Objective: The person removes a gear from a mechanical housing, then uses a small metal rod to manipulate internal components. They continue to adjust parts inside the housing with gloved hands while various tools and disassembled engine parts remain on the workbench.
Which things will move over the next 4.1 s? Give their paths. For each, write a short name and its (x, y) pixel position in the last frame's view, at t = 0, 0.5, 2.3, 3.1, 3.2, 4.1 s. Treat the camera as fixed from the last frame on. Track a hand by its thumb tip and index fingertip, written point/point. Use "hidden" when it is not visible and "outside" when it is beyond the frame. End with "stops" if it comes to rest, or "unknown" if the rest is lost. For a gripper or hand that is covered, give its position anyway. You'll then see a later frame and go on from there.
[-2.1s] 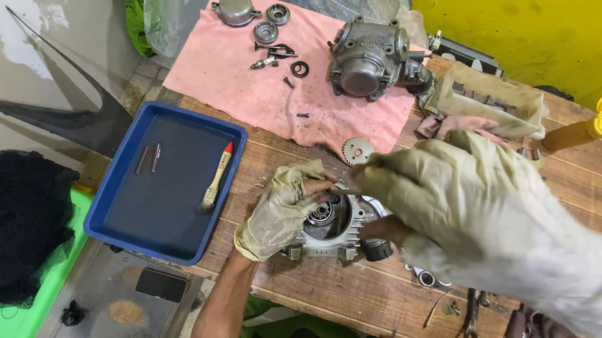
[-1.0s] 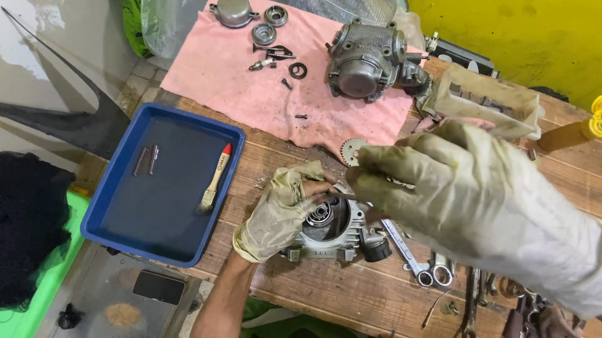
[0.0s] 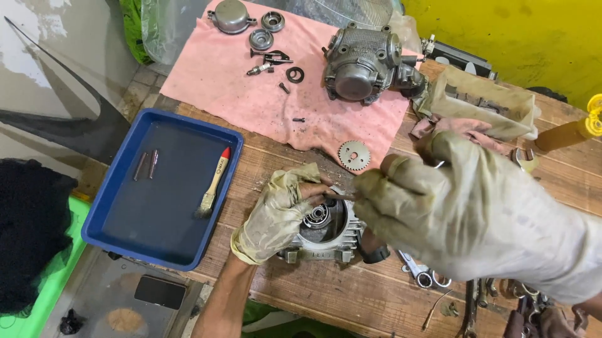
thin metal rod tool: (347, 197) (350, 203) (353, 198) (363, 200) (371, 200) (353, 194)
left hand: (319, 204)/(320, 179) (316, 204)/(322, 185) (321, 205)/(328, 184) (324, 201)/(326, 175) (329, 200)/(334, 184) (319, 185)/(328, 169)
right hand: (365, 226)/(356, 194) (343, 228)/(349, 173) (386, 185)/(392, 198) (345, 216)/(342, 178) (338, 217)/(335, 192) (369, 197)/(358, 189)

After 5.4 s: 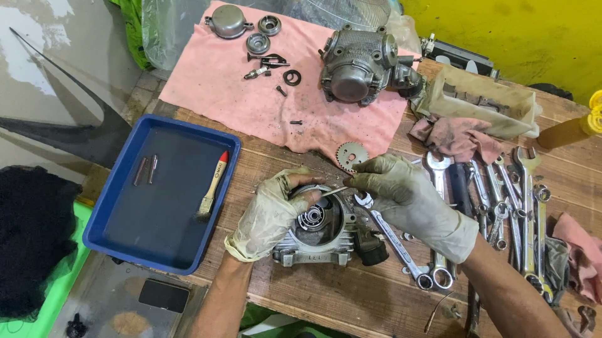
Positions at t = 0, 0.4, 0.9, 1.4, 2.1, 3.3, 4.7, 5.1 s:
thin metal rod tool: (340, 189) (339, 184) (340, 189) (341, 197) (340, 198) (341, 214) (347, 192) (346, 186)
left hand: (319, 194)/(321, 180) (320, 196)/(321, 179) (319, 192)/(320, 181) (320, 192)/(322, 181) (314, 181)/(323, 180) (320, 197)/(322, 179) (317, 192)/(322, 178) (321, 195)/(322, 179)
right hand: (351, 185)/(347, 181) (365, 172)/(332, 176) (365, 189)/(343, 183) (359, 219)/(350, 197) (360, 214)/(350, 197) (379, 260)/(361, 216) (386, 194)/(358, 184) (382, 185)/(356, 174)

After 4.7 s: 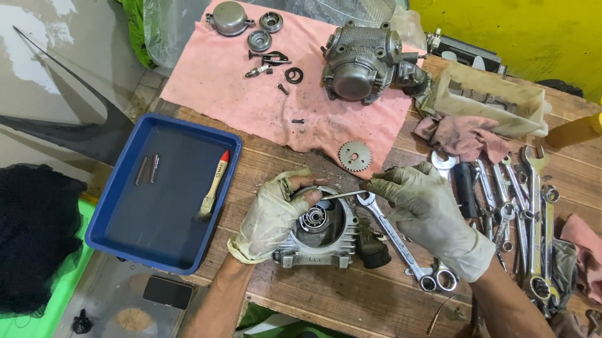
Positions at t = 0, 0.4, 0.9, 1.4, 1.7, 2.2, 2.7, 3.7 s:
thin metal rod tool: (349, 193) (348, 187) (349, 190) (346, 211) (345, 215) (349, 200) (350, 198) (348, 205)
right hand: (389, 196)/(360, 186) (385, 186)/(359, 174) (383, 198)/(363, 182) (383, 239)/(367, 214) (390, 259)/(368, 218) (393, 218)/(363, 195) (385, 210)/(354, 189) (391, 234)/(366, 202)

